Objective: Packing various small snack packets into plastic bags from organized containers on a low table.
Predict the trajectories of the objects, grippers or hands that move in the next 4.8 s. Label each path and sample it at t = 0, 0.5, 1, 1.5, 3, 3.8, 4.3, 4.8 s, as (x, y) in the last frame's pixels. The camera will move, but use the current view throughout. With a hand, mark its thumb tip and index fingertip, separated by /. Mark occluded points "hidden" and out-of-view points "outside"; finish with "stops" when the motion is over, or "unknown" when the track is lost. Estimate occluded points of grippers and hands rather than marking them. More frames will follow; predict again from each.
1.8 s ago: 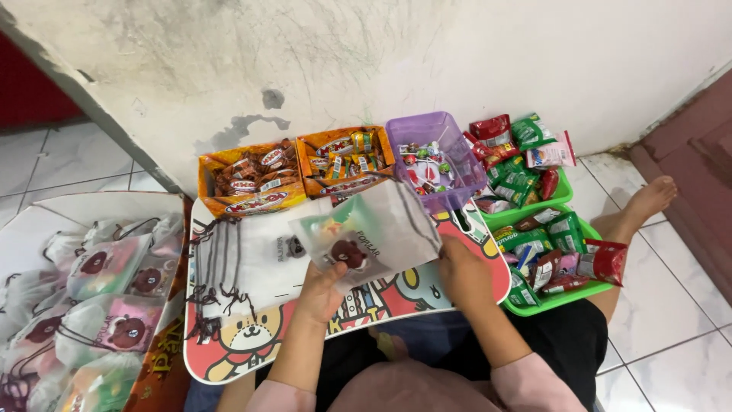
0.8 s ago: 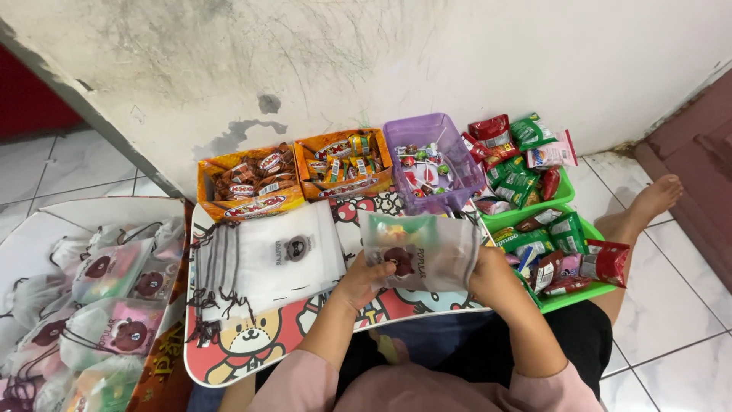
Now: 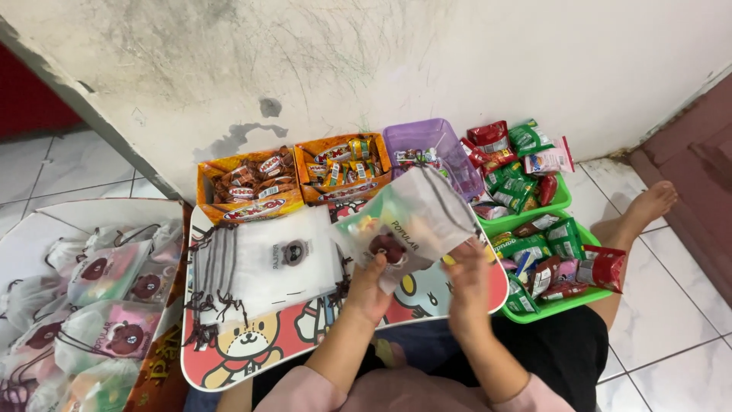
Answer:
filled frosted drawstring bag with bear print: (405, 228) (434, 246) (418, 251) (416, 252) (396, 250) (413, 252) (410, 256) (410, 261)
left hand: (392, 252)/(393, 230) (415, 291)/(384, 228) (418, 285)/(401, 254) (412, 283)/(398, 257) (412, 278)/(397, 251) (412, 282)/(395, 250) (388, 251)/(394, 236) (350, 237)/(378, 216)
right hand: (452, 264)/(469, 237) (429, 277)/(442, 250) (428, 260)/(428, 256) (432, 174)/(427, 170) (405, 248)/(403, 228) (446, 222)/(452, 206) (472, 221)/(442, 217) (477, 216)/(466, 217)

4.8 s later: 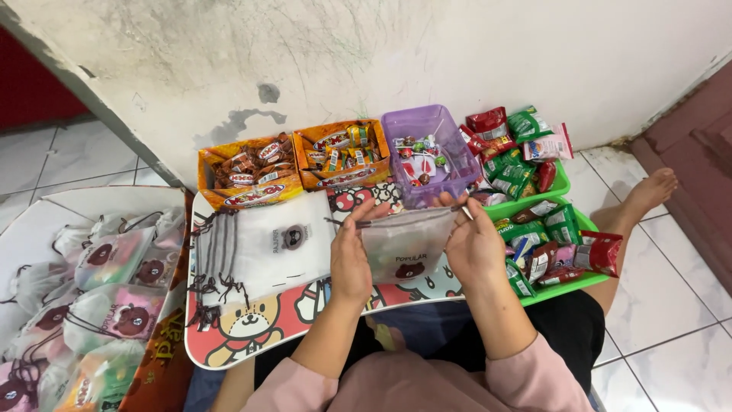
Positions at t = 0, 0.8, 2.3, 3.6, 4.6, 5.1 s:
left hand: (346, 221)/(374, 201) (288, 230)/(311, 207) (374, 243)/(376, 229) (357, 226)/(362, 219) (373, 229)/(368, 241) (375, 231)/(368, 239)
right hand: (472, 201)/(461, 202) (516, 199)/(510, 203) (441, 236)/(431, 223) (392, 299)/(396, 282) (435, 226)/(444, 239) (443, 229)/(451, 243)

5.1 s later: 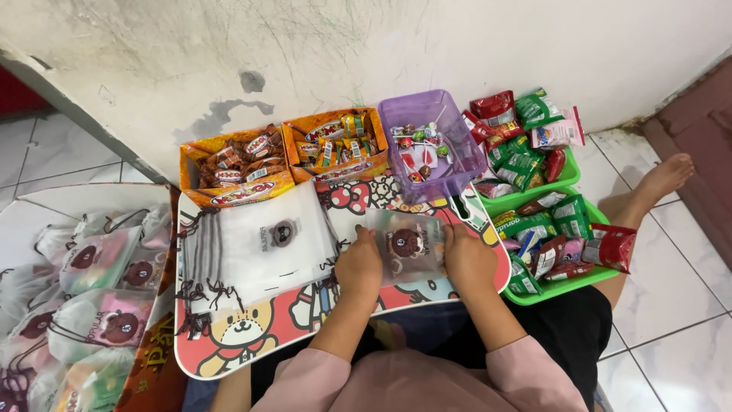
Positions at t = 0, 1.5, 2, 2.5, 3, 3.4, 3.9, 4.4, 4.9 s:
filled frosted drawstring bag with bear print: (409, 246) (409, 244) (421, 274) (159, 280) (130, 263) stops
left hand: (372, 232)/(365, 239) (373, 236)/(365, 238) (427, 284)/(406, 260) (165, 290)/(134, 296) (93, 286)/(77, 302) (98, 301)/(63, 300) (419, 278)/(414, 243) (414, 271)/(404, 248) (409, 267)/(401, 249)
right hand: (445, 228)/(454, 242) (443, 235)/(452, 216) (460, 235)/(462, 218) (463, 236)/(465, 220) (458, 239)/(462, 223) (455, 240)/(459, 225) (453, 240)/(455, 226) (519, 179)/(528, 168) (519, 179)/(520, 176)

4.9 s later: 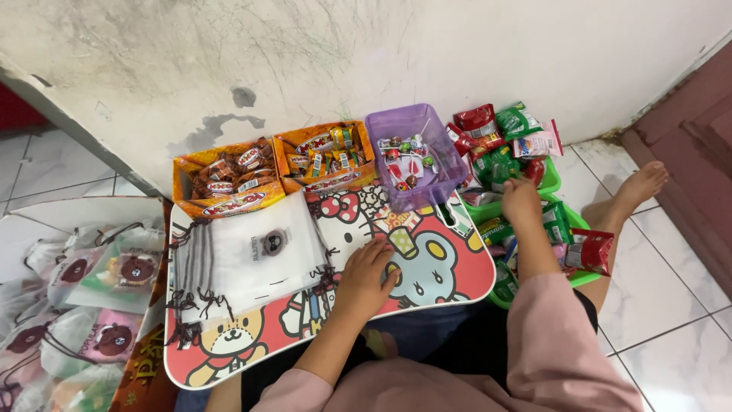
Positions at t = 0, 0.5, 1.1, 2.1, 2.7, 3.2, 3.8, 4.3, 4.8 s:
green Garuda Rosta packet: (501, 174) (426, 247) (411, 235) (379, 242) (376, 240) (371, 239) stops
brown chocolate snack packet: hidden hidden (524, 209) (524, 209) (524, 209) (475, 231) (417, 257) (422, 226) (411, 231)
left hand: (400, 268)/(392, 251) (385, 258)/(385, 240) (399, 266)/(390, 235) (392, 261)/(388, 231) (404, 264)/(386, 230) (402, 260)/(384, 230) stops
right hand: (505, 184)/(507, 181) (423, 278)/(428, 269) (410, 269)/(415, 248) (437, 265)/(437, 246) (552, 214)/(551, 206) (542, 198)/(542, 194) (420, 264)/(424, 249) (411, 266)/(416, 243) (410, 259)/(416, 232)

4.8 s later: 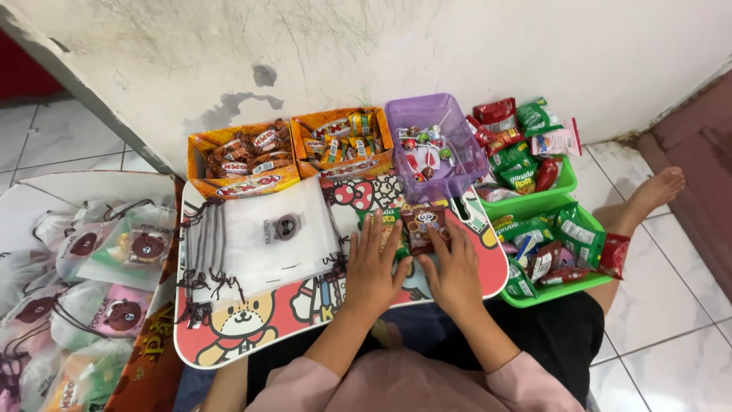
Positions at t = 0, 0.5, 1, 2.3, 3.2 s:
empty frosted drawstring bag with bear print: (269, 236) (269, 236) (269, 236) (281, 243) (373, 242)
left hand: (410, 256)/(400, 220) (268, 174)/(247, 150) (267, 153)/(263, 139) (343, 260)/(326, 230) (291, 249)/(307, 227)
right hand: (421, 255)/(428, 228) (432, 257)/(433, 240) (430, 257)/(431, 244) (421, 284)/(406, 273) (427, 262)/(418, 261)

